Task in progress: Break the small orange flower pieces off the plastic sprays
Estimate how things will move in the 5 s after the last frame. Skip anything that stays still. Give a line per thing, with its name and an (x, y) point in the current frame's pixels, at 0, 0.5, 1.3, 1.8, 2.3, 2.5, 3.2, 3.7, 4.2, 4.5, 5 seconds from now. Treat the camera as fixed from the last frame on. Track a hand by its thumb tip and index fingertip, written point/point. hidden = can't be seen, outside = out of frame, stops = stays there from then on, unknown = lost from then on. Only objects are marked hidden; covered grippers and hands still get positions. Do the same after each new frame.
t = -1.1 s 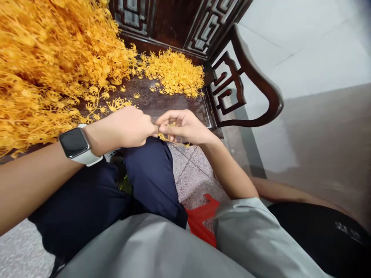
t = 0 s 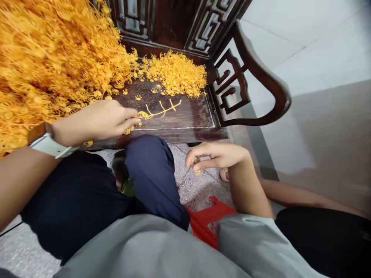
orange plastic flower spray: (148, 115) (151, 104) (155, 104) (163, 115) (144, 115) (129, 97) (135, 102) (142, 104) (148, 101) (156, 103) (143, 83)
small orange flower piece: (198, 171) (196, 105) hidden hidden hidden hidden hidden hidden hidden hidden hidden
small orange flower piece: hidden hidden hidden (177, 105) (202, 115) (189, 137) hidden hidden hidden hidden hidden
small orange flower piece: hidden hidden hidden hidden hidden hidden hidden hidden hidden (158, 125) (95, 228)
left hand: (136, 121)/(129, 123) (147, 114)/(138, 120) (162, 103)/(155, 118) (173, 107)/(159, 122) (154, 87)/(134, 105) (126, 64)/(130, 83) (141, 82)/(146, 91) (158, 98)/(159, 102) (158, 93)/(156, 97) (156, 98)/(156, 97) (139, 72)/(134, 74)
right hand: (196, 165)/(191, 164) (195, 106)/(198, 100) (190, 97)/(184, 95) (181, 107)/(182, 112) (202, 115)/(208, 120) (192, 139)/(194, 136) (156, 123)/(157, 120) (150, 116)/(152, 111) (154, 115)/(157, 117) (159, 130)/(154, 136) (112, 221)/(128, 222)

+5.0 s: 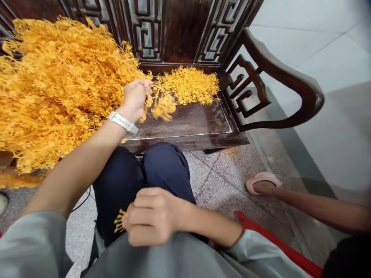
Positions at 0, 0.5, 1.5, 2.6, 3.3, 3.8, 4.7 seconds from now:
orange plastic flower spray: (158, 100) (151, 101) (163, 116) (164, 112) (166, 110) (167, 113) (151, 108)
small orange flower piece: (121, 222) (205, 59) hidden hidden hidden hidden hidden
small orange flower piece: hidden hidden hidden hidden hidden (182, 137) (158, 190)
left hand: (154, 92)/(150, 95) (147, 86)/(147, 88) (154, 98)/(149, 95) (170, 95)/(165, 99) (168, 90)/(161, 96) (164, 96)/(163, 98) (139, 77)/(140, 82)
right hand: (134, 217)/(146, 221) (198, 102)/(187, 107) (161, 190)/(151, 201) (177, 122)/(177, 124) (179, 124)/(173, 129) (178, 133)/(170, 134) (148, 193)/(143, 195)

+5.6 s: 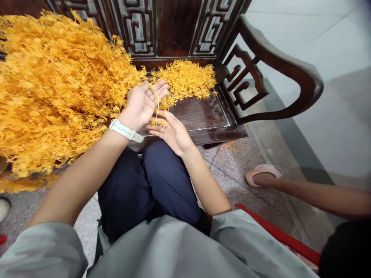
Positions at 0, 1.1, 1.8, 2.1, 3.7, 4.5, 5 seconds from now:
orange plastic flower spray: (158, 104) (161, 100) (144, 95) (139, 93) (151, 103) (153, 108) (158, 108)
small orange flower piece: hidden (175, 116) (155, 173) (166, 191) hidden hidden hidden
small orange flower piece: hidden hidden hidden hidden hidden (171, 125) (187, 95)
left hand: (146, 82)/(152, 75) (152, 78)/(149, 79) unknown
right hand: (163, 113)/(158, 114) (173, 114)/(172, 115) (149, 169)/(150, 176) (156, 204)/(161, 215) (163, 109)/(162, 114) (177, 110)/(179, 127) (152, 166)/(169, 182)

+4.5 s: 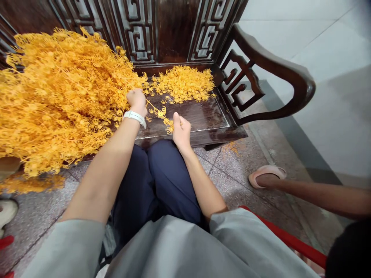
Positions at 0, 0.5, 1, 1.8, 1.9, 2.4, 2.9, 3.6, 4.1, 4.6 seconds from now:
orange plastic flower spray: (154, 110) (159, 111) (145, 102) (149, 97) (151, 96) (154, 103) (159, 105) (145, 87) (144, 96) (152, 103)
small orange flower piece: (170, 126) (185, 99) (204, 62) hidden hidden hidden hidden hidden hidden hidden
small orange flower piece: hidden hidden hidden (226, 99) (233, 35) hidden hidden hidden hidden hidden
small orange flower piece: hidden hidden hidden hidden hidden hidden (172, 109) (191, 81) (211, 52) hidden
right hand: (176, 112)/(179, 128) (153, 164)/(169, 179) (198, 91)/(194, 103) (192, 103)/(193, 107) (193, 96)/(194, 97) (159, 101)/(157, 105) (182, 96)/(174, 109) (142, 163)/(142, 172) (213, 89)/(203, 82) (164, 105)/(157, 109)

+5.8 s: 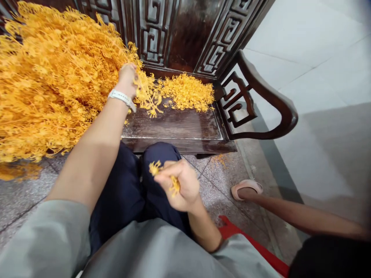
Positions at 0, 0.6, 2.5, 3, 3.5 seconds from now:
orange plastic flower spray: hidden (144, 90) (175, 106) (174, 108) hidden
small orange flower piece: (165, 177) (199, 67) hidden hidden hidden
small orange flower piece: hidden hidden hidden (180, 137) (209, 214)
right hand: (156, 173)/(161, 175) (202, 94)/(200, 102) (195, 110)/(191, 115) (187, 131)/(181, 136) (203, 179)/(196, 172)

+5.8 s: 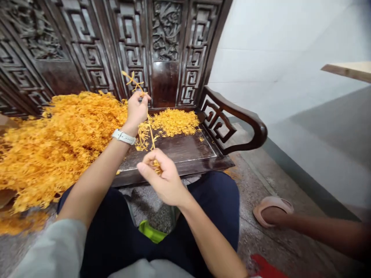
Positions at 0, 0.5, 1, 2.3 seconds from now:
orange plastic flower spray: (147, 125) (140, 121) (126, 105) (127, 129)
left hand: (149, 96)/(145, 99) (134, 89)/(135, 89) (134, 93)/(133, 92) (118, 101)/(112, 110)
right hand: (135, 170)/(145, 170) (129, 191)/(143, 201) (148, 152)/(153, 147) (168, 141)/(171, 144)

